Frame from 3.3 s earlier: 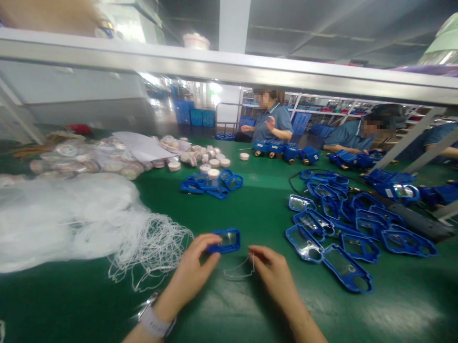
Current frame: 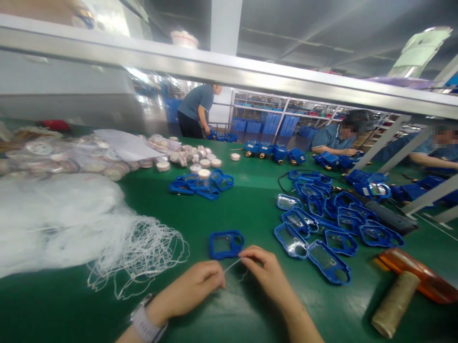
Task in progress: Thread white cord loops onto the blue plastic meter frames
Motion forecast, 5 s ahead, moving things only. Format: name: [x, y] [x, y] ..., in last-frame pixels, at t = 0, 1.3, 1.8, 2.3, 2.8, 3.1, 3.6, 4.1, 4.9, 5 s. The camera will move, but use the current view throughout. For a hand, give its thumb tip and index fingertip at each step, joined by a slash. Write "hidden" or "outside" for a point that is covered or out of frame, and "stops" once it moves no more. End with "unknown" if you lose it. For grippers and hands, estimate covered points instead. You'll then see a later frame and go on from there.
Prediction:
blue plastic meter frame: [226, 245] [225, 245] [227, 250] [215, 263] [213, 262] [212, 267] [215, 268] [216, 273] [209, 274] [208, 273]
white cord loop: [233, 270] hidden hidden hidden [214, 257] [212, 262] [215, 266] [216, 268] [209, 272] [208, 272]
right hand: [243, 258]/[238, 259] [238, 244]/[239, 242] [235, 255]/[233, 242] [235, 258]/[228, 253] [233, 254]/[229, 252] [231, 256]/[227, 254] [232, 253]/[225, 250] [230, 252]/[221, 255] [224, 258]/[215, 251] [225, 259]/[216, 250]

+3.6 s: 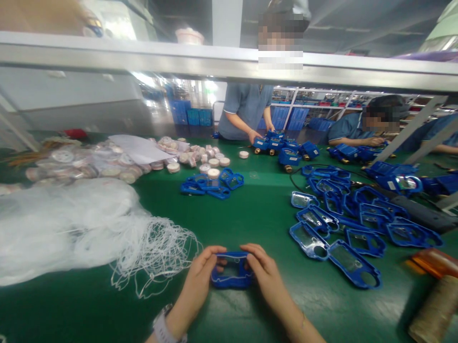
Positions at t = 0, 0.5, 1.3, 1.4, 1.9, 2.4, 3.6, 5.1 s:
blue plastic meter frame: [232, 270] [233, 275] [226, 276] [225, 275] [229, 260] [231, 259] [234, 251] [229, 251]
white cord loop: [232, 268] [233, 270] [226, 274] [225, 274] [229, 260] [231, 259] [234, 251] [228, 251]
left hand: [217, 252]/[224, 251] [222, 255]/[228, 253] [221, 255]/[222, 251] [218, 253]/[219, 248] [212, 244]/[217, 237] [211, 246]/[218, 237] [215, 248]/[213, 230] [233, 264]/[205, 232]
right hand: [248, 254]/[241, 251] [246, 253]/[237, 257] [241, 259]/[230, 252] [242, 260]/[232, 251] [249, 254]/[241, 240] [252, 251]/[244, 238] [255, 254]/[251, 234] [246, 262]/[246, 237]

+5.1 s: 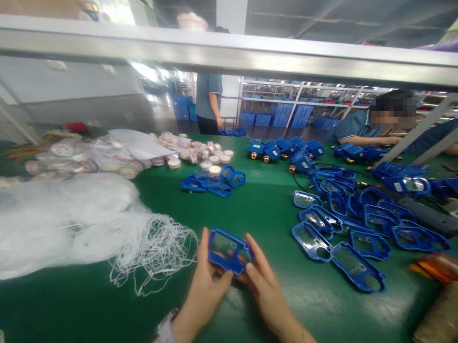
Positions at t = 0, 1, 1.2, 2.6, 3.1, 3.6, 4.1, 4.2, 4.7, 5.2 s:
blue plastic meter frame: [230, 252] [239, 250] [239, 249] [301, 234] stops
white cord loop: [230, 252] [240, 250] [239, 249] hidden hidden hidden hidden hidden hidden hidden
blue plastic meter frame: [233, 176] [233, 176] [233, 176] [233, 176] [238, 176] [248, 202] [236, 273] [238, 271] [243, 272] [245, 275]
white cord loop: hidden hidden hidden hidden hidden hidden hidden hidden [205, 248] [240, 279]
left hand: [234, 265]/[205, 230] [229, 256]/[217, 231] [223, 251]/[219, 232] unknown
right hand: [248, 263]/[248, 238] [253, 264]/[254, 234] [257, 262]/[253, 235] [284, 244]/[280, 230] [254, 250]/[254, 241] [266, 248]/[270, 227] [255, 259]/[247, 241] [255, 257]/[247, 239] [256, 262]/[252, 240] [245, 283]/[237, 278]

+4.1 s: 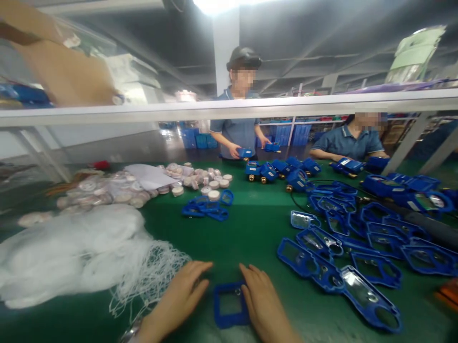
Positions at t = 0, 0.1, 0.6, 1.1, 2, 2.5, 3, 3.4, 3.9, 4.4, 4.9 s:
white cord loop: hidden hidden [194, 273] [221, 303] outside outside outside outside [219, 334] [233, 298] [227, 295]
left hand: [206, 281]/[213, 268] [193, 278]/[198, 274] [194, 277]/[196, 284] [203, 300]/[200, 312] outside outside outside outside [201, 319]/[205, 322] [218, 294]/[214, 304] [215, 285]/[212, 294]
right hand: [246, 285]/[239, 266] [246, 284]/[240, 264] [244, 288]/[241, 264] [227, 309]/[221, 304] outside outside/[211, 338] outside/[213, 330] outside/[206, 341] [244, 325]/[238, 332] [253, 283]/[253, 289] [244, 282]/[247, 285]

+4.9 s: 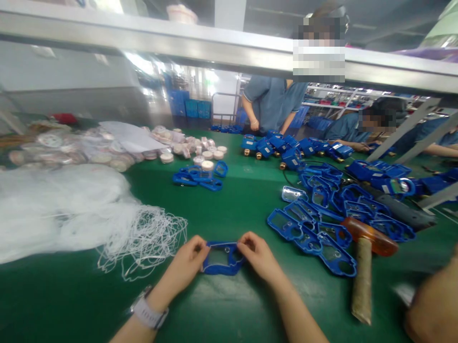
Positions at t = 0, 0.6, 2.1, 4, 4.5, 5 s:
blue plastic meter frame: [222, 258] [222, 261] [220, 262] hidden hidden [221, 248]
right hand: [238, 244]/[240, 247] [236, 248]/[230, 243] [237, 250]/[230, 246] unknown

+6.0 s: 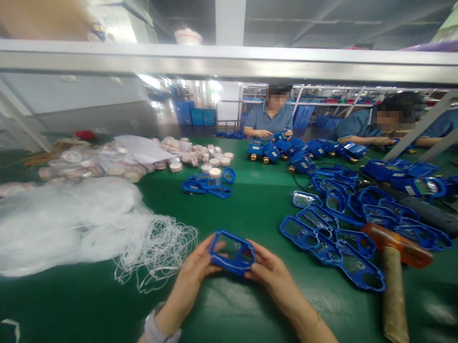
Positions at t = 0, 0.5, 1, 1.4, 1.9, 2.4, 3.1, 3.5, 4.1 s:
left hand: [211, 250]/[215, 236] [217, 252]/[216, 239] [209, 255]/[209, 241] [216, 264]/[218, 267] [211, 250]/[213, 241] [214, 251]/[215, 236] [228, 264]/[214, 237] [226, 263]/[216, 237] [232, 265]/[217, 237]
right hand: [251, 264]/[246, 241] [247, 274]/[241, 249] [248, 266]/[246, 242] [246, 270]/[243, 246] [253, 260]/[252, 239] [253, 258]/[250, 241] [242, 267]/[248, 238] [241, 270]/[253, 236] [235, 268]/[251, 235]

